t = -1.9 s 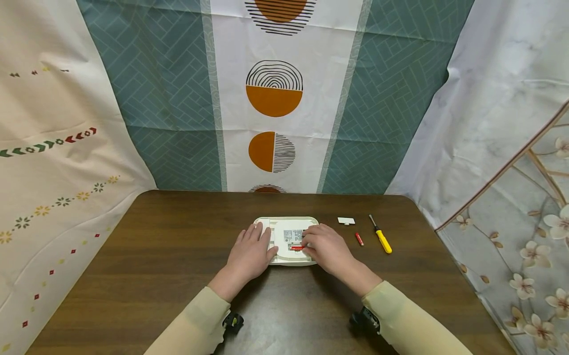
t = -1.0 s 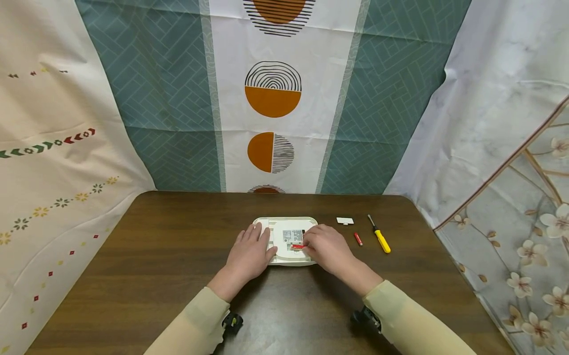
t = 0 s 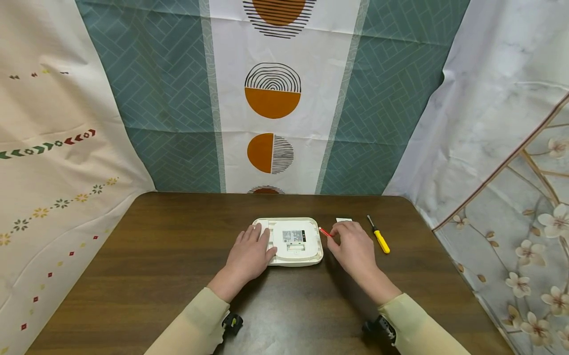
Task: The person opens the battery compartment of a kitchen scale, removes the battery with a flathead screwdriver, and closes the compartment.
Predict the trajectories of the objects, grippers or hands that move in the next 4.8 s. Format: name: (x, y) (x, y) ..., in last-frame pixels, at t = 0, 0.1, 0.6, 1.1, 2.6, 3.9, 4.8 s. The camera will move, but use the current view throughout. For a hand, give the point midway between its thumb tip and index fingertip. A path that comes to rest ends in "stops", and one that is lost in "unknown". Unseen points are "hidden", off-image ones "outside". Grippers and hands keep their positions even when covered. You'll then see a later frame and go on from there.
red battery: (325, 233) (329, 233) (342, 231) (348, 232) (346, 237) stops
right hand: (329, 240) (332, 239) (346, 238) (352, 240) (349, 246) (349, 220) (349, 219)

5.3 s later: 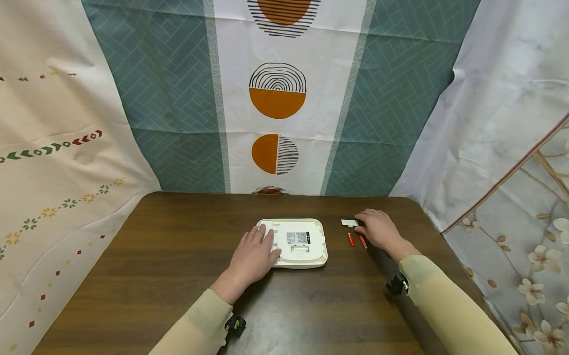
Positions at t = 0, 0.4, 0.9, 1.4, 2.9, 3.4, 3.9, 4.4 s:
white battery cover: (349, 223) (350, 223) (350, 223) (349, 223) (339, 222) (329, 227) (317, 234) (307, 242)
right hand: (354, 223) (353, 225) (353, 226) (353, 227) (343, 227) (333, 231) (322, 238) (312, 246)

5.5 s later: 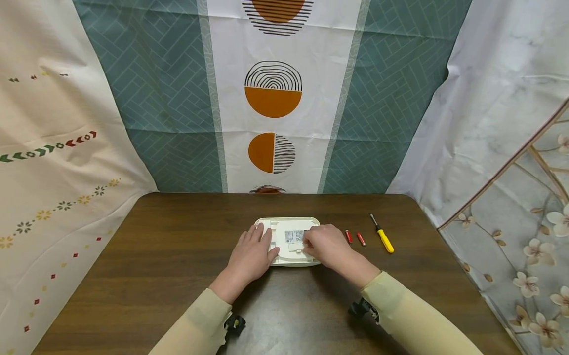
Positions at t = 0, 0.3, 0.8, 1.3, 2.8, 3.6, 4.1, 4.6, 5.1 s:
right hand: (304, 251) (303, 250) (302, 249) (301, 249) (304, 237) (305, 241) (306, 247) stops

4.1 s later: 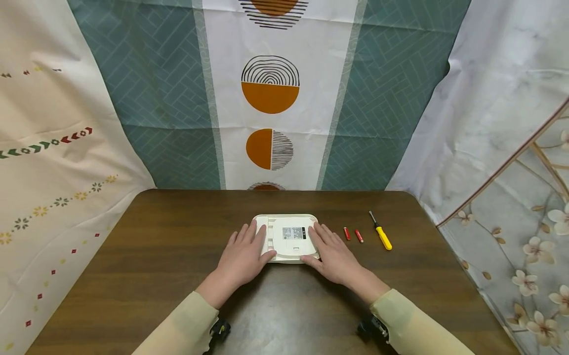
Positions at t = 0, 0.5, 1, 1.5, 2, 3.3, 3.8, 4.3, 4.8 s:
pale green kitchen scale: (286, 239) (286, 239) (286, 239) (286, 239) (287, 236) (294, 229) (290, 217) stops
left hand: (266, 241) (268, 248) (268, 249) (271, 251) (275, 248) (274, 231) (266, 221) (263, 218) (263, 218)
right hand: (303, 244) (304, 248) (303, 248) (303, 248) (304, 243) (316, 220) (318, 224) (312, 229) (310, 226)

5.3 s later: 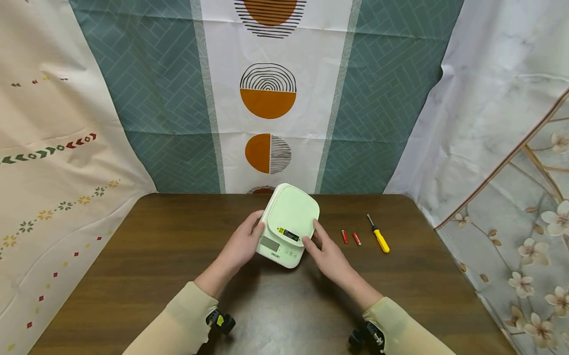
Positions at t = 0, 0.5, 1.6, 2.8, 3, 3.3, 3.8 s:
pale green kitchen scale: (288, 226) (287, 230) (286, 239) stops
left hand: (264, 219) (260, 223) (262, 240) (264, 244) stops
right hand: (306, 228) (303, 231) (296, 237) stops

